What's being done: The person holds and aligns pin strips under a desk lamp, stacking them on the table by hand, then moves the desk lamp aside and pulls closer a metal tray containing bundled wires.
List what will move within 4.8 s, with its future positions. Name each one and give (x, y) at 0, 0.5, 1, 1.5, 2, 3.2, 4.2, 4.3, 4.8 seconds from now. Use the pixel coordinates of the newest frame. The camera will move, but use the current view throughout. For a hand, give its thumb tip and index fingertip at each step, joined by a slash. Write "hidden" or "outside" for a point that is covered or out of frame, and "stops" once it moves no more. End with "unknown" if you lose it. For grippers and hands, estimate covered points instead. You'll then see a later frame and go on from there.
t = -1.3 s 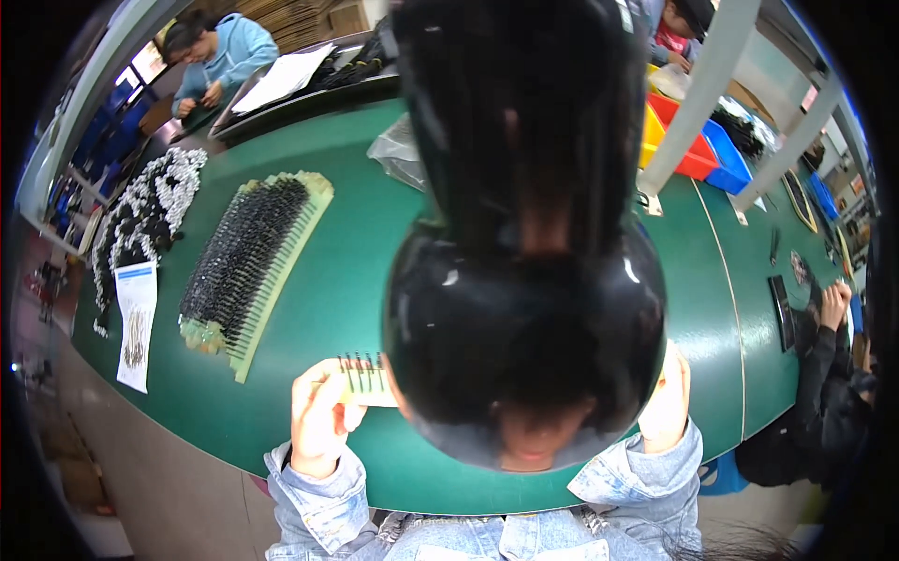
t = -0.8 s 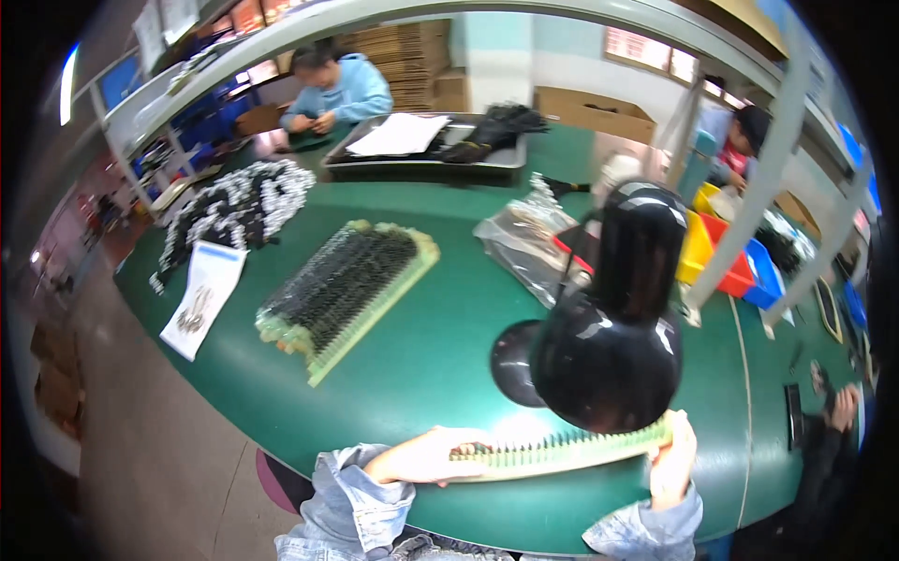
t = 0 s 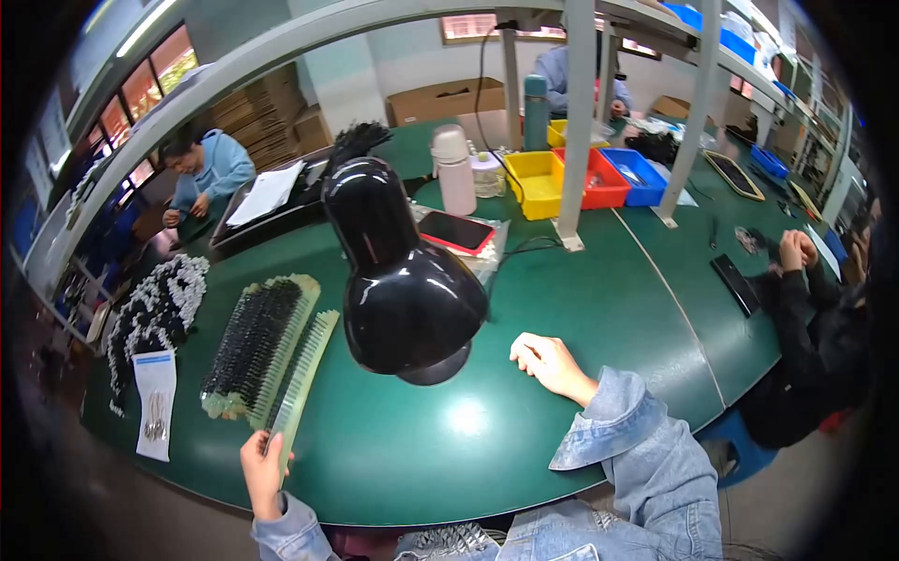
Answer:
pale green strip with black pins: (302, 383) (277, 339) hidden hidden hidden hidden hidden hidden hidden
stack of green pin strips: (258, 346) (258, 346) (258, 346) (258, 346) (254, 350) (223, 364) (210, 361) stops
left hand: (278, 436)/(280, 443) (273, 398)/(259, 396) (272, 394)/(236, 385) (276, 396)/(247, 381) (239, 401)/(221, 405) (196, 387)/(194, 394) (173, 416)/(177, 417) stops
right hand: (518, 349)/(515, 358) (541, 356)/(530, 365) (540, 363)/(532, 373) (540, 354)/(535, 359) (532, 367)/(524, 372) (244, 357)/(261, 329) (375, 183)/(386, 183) (376, 179)/(389, 181) (373, 184)/(372, 188)

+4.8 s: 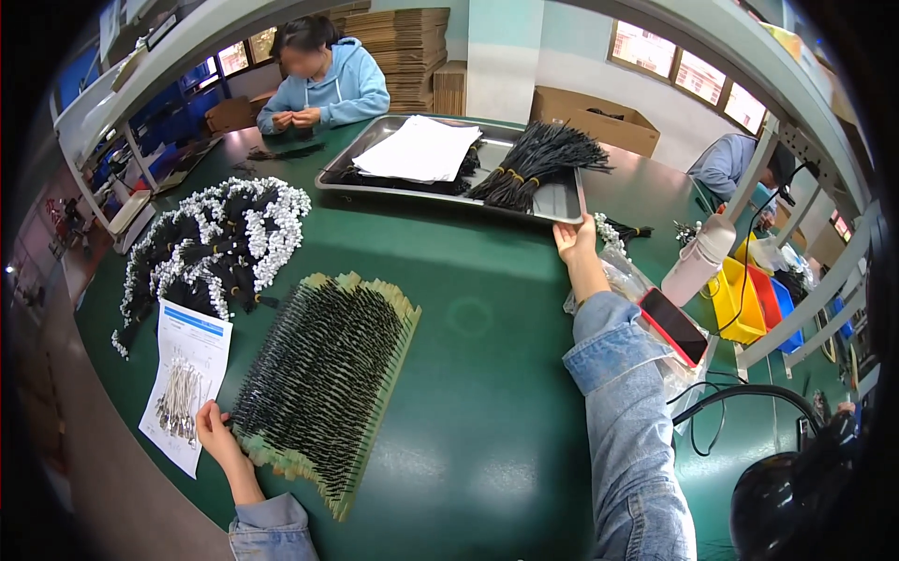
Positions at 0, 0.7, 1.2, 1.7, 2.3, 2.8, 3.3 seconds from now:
metal tray with wire bundles and papers: (457, 168) (439, 193) (434, 232) (426, 239) (412, 245) (428, 306) (454, 522)
left hand: (211, 405)/(212, 401) (210, 395)/(211, 394) (354, 352)/(370, 354) (384, 339)/(398, 323) (327, 349)/(341, 328) (293, 507)/(293, 476) outside
right hand: (579, 209)/(571, 211) (491, 261)/(479, 271) (438, 331)/(414, 344) (538, 310)/(507, 313) (552, 274)/(528, 269) (606, 416)/(579, 402) outside

